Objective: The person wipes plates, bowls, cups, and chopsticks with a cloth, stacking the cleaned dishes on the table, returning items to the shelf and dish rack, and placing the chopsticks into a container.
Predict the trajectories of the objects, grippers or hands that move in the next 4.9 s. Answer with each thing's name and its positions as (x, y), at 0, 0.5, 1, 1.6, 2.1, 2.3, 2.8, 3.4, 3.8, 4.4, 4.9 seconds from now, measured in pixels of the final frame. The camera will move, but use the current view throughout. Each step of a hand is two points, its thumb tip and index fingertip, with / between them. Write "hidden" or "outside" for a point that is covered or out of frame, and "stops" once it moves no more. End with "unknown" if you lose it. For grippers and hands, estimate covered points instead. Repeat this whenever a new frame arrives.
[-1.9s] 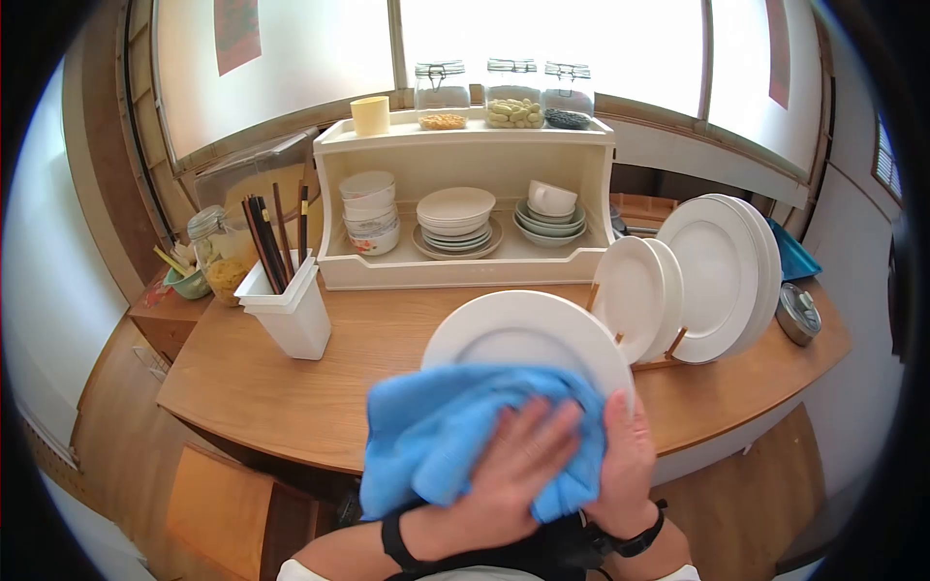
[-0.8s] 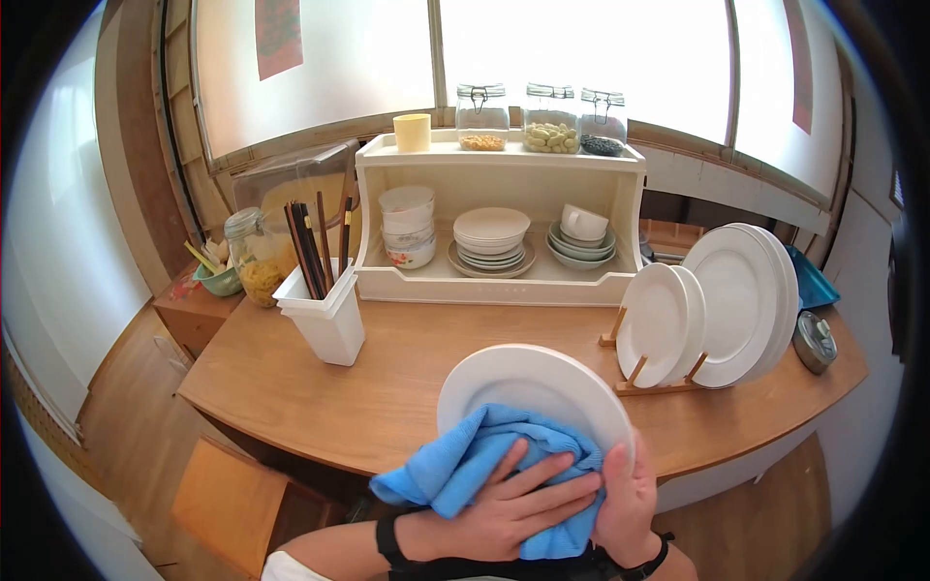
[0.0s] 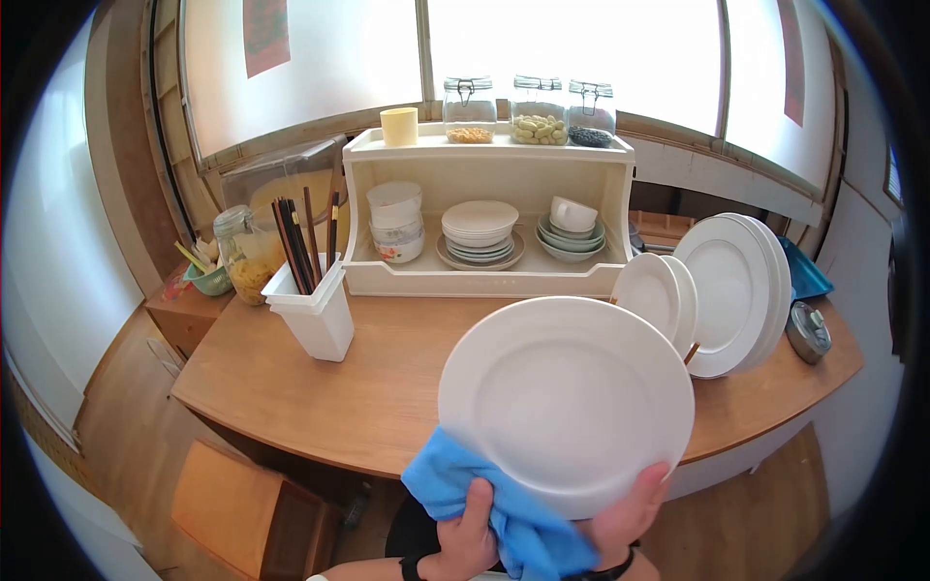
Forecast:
blue cloth: (491, 505) (421, 444) (421, 443) (449, 456) (447, 454) (507, 510) (459, 440) (455, 452) (452, 458) (457, 462) (461, 462)
white wide-rimmed plate: (567, 407) (547, 433) (537, 414) (550, 405) (566, 437) (585, 399) (809, 279) (733, 282) (706, 298) (701, 305) (703, 306)
left hand: (472, 469)/(459, 438) (448, 444)/(418, 405) (436, 443)/(414, 405) (451, 442)/(433, 410) (457, 451)/(435, 411) (491, 482)/(472, 446) (465, 432)/(465, 409) (460, 455)/(459, 431) (456, 462)/(451, 434) (462, 466)/(468, 451) (465, 471)/(470, 457)
right hand: (660, 470)/(654, 423) (623, 448)/(610, 415) (621, 480)/(617, 426) (629, 470)/(614, 425) (637, 462)/(621, 442) (663, 447)/(644, 423) (835, 340)/(830, 309) (751, 288)/(745, 286) (719, 295)/(710, 301) (707, 307)/(720, 295) (683, 305)/(699, 266)

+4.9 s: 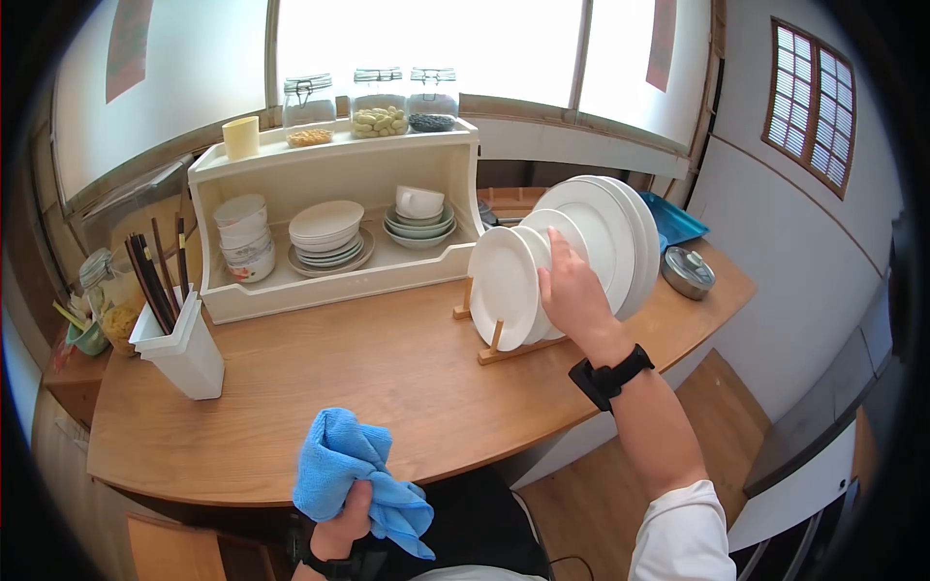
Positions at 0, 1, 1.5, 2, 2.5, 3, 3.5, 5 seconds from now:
blue cloth: (356, 474) (356, 469) (396, 448) (401, 463) (395, 449) (389, 473) (362, 475) (331, 459)
small white plate: (538, 279) (618, 282) (414, 383) (445, 386) (465, 390) (454, 407) (413, 429) (422, 467)
left hand: (363, 482)/(363, 466) (371, 473)/(359, 456) (486, 482)/(472, 442) (486, 509)/(497, 473) (462, 517)/(491, 483) (451, 531)/(480, 498) (462, 544)/(495, 516) (356, 495)/(323, 450)
right hand: (541, 271)/(552, 230) (693, 282)/(703, 243) (500, 411)/(478, 373) (539, 415)/(507, 381) (546, 420)/(524, 380) (550, 424)/(520, 389) (491, 439)/(460, 404) (491, 433)/(467, 419)

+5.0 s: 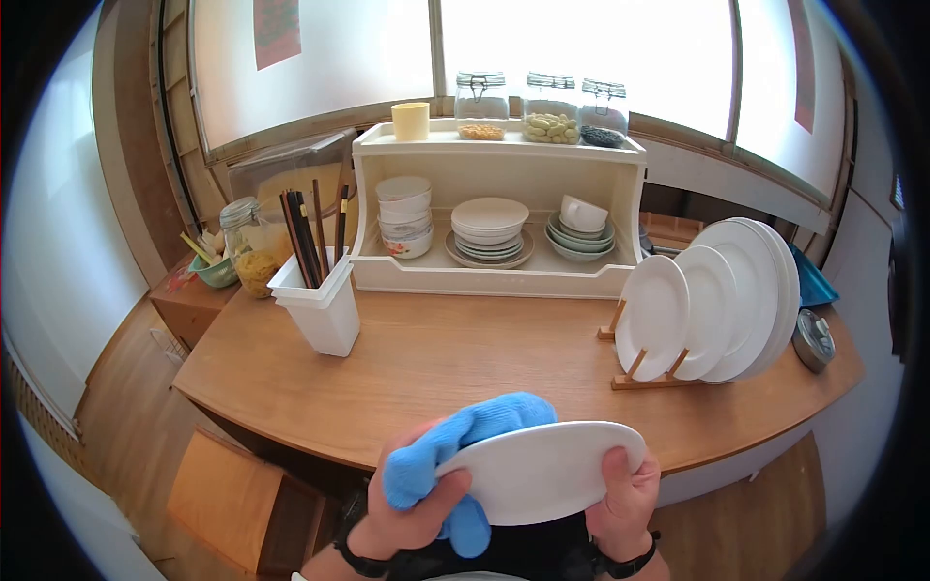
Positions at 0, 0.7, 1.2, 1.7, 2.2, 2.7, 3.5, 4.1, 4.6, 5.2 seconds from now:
blue cloth: (458, 443) (445, 448) (406, 477) (477, 431) (456, 443) (517, 463) stops
small white plate: (538, 472) (527, 477) (531, 443) (545, 472) (551, 460) (774, 268) (697, 297) (694, 326) (682, 335) (682, 335)
left hand: (468, 483)/(453, 433) (455, 477)/(448, 430) (461, 477)/(447, 433) (475, 470)/(463, 423) (470, 456)/(468, 409) (507, 454)/(504, 416) (490, 449)/(493, 413) stops
right hand: (614, 456)/(594, 437) (595, 466)/(575, 444) (618, 455)/(589, 426) (617, 462)/(600, 448) (615, 480)/(618, 448) (824, 301)/(840, 277) (712, 285)/(720, 262) (698, 313)/(703, 294) (697, 288)/(711, 262) (694, 296)/(700, 284)

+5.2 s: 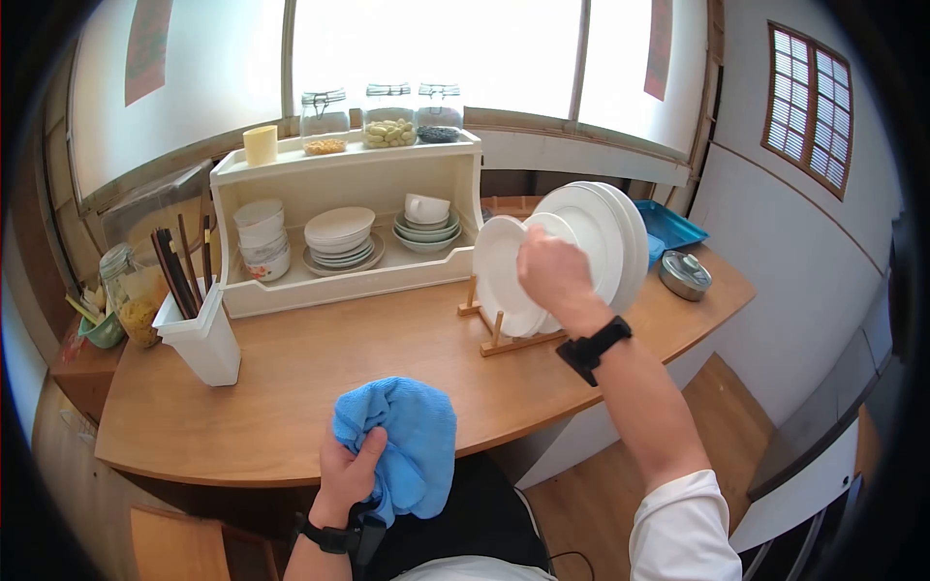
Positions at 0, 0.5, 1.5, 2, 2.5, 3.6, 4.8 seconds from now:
blue cloth: (403, 439) (378, 388) (384, 402) (352, 425) (367, 365) (321, 446) (343, 460)
small white plate: (507, 276) (462, 391) (424, 364) (455, 353) (462, 400) (423, 398) (444, 418)
left hand: (381, 432)/(373, 402) (398, 439)/(366, 398) (445, 464)/(469, 429) (412, 449)/(388, 411) (403, 451)/(375, 421) (379, 453)/(353, 433) (390, 469)/(381, 444)
right hand: (534, 256)/(538, 244) (501, 356)/(488, 344) (492, 355)/(456, 349) (556, 364)/(515, 338) (515, 380)/(493, 355) (505, 400)/(489, 371) (520, 382)/(482, 369)

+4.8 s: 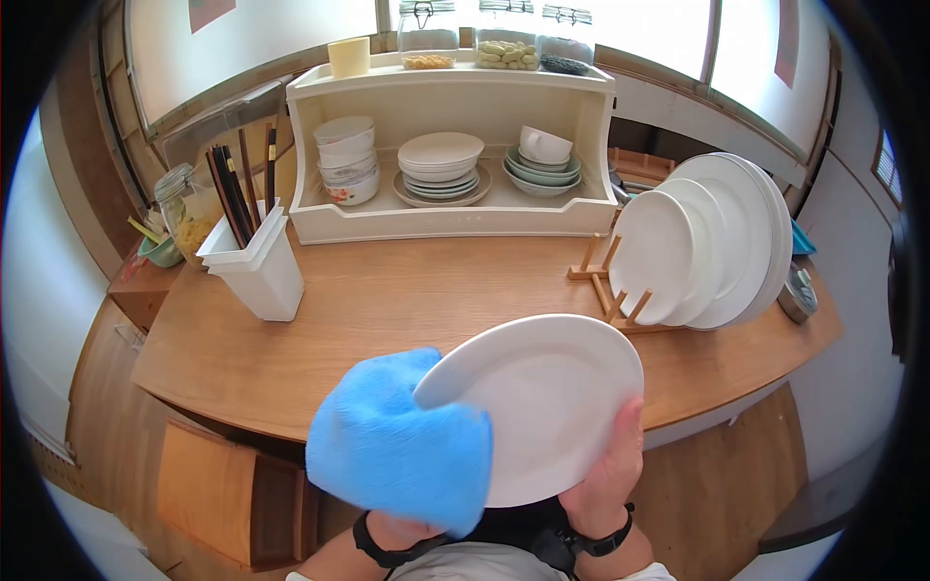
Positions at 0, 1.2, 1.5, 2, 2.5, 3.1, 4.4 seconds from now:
blue cloth: (398, 440) (414, 406) (402, 409) (358, 369) (367, 372) (370, 385) (459, 361)
small white plate: (530, 410) (527, 374) (524, 389) (690, 273) (650, 220) (614, 256) (638, 249)
left hand: (451, 461)/(449, 429) (461, 446)/(453, 429) (455, 464)/(455, 439) (400, 418)/(397, 402) (410, 420)/(406, 405) (426, 430)/(417, 401) (273, 197)/(310, 171)
right hand: (641, 400)/(596, 367) (613, 421)/(584, 380) (619, 388)/(579, 359) (764, 320)/(746, 293) (694, 197)/(690, 202) (640, 215)/(646, 212) (490, 399)/(495, 359)

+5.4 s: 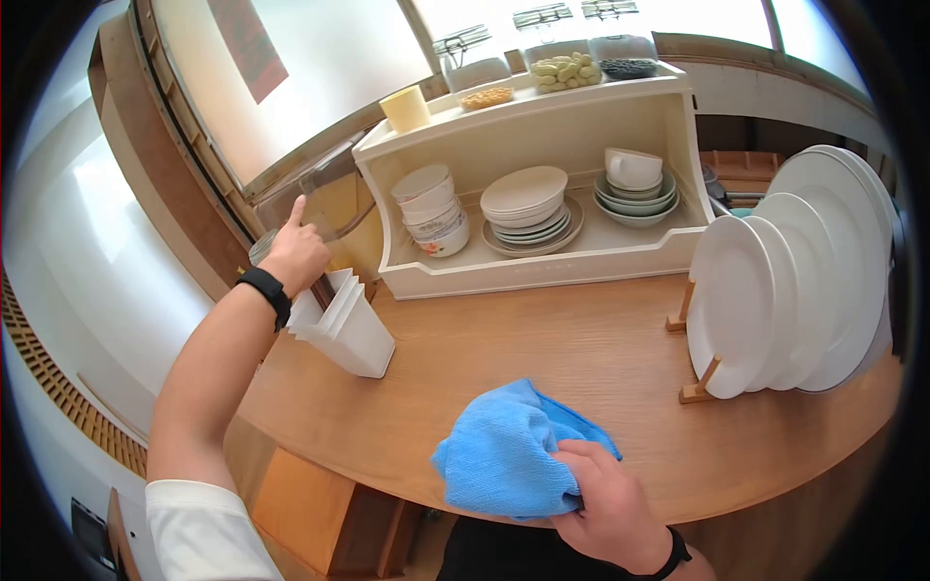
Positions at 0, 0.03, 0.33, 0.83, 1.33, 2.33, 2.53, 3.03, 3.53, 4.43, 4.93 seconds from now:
blue cloth: (516, 450) (515, 449) (515, 453) (517, 458) (557, 414) (483, 283) (509, 167) (490, 190) (532, 212) (542, 254) (693, 195)
bunch of dark wooden chopsticks: (320, 288) (318, 288) (308, 269) (258, 212) (415, 322) (485, 273) (519, 303) (508, 337) (527, 343) (504, 359) (551, 339)
left hand: (303, 267)/(305, 270) (302, 267)/(305, 270) (295, 263)/(295, 268) (220, 265)/(213, 251) (466, 386)/(472, 368) (530, 356)/(532, 346) (548, 402)/(533, 421) (521, 449)/(503, 463) (560, 396)/(526, 428) (495, 347)/(520, 363) (455, 429)/(444, 410)
right hand: (553, 496)/(554, 459) (552, 496)/(554, 459) (550, 498)/(552, 460) (552, 498)/(554, 461) (562, 473)/(580, 423) (471, 295)/(501, 246) (493, 184)/(516, 160) (487, 216)/(499, 189) (499, 250)/(513, 217) (500, 270)/(518, 263) (662, 186)/(671, 176)

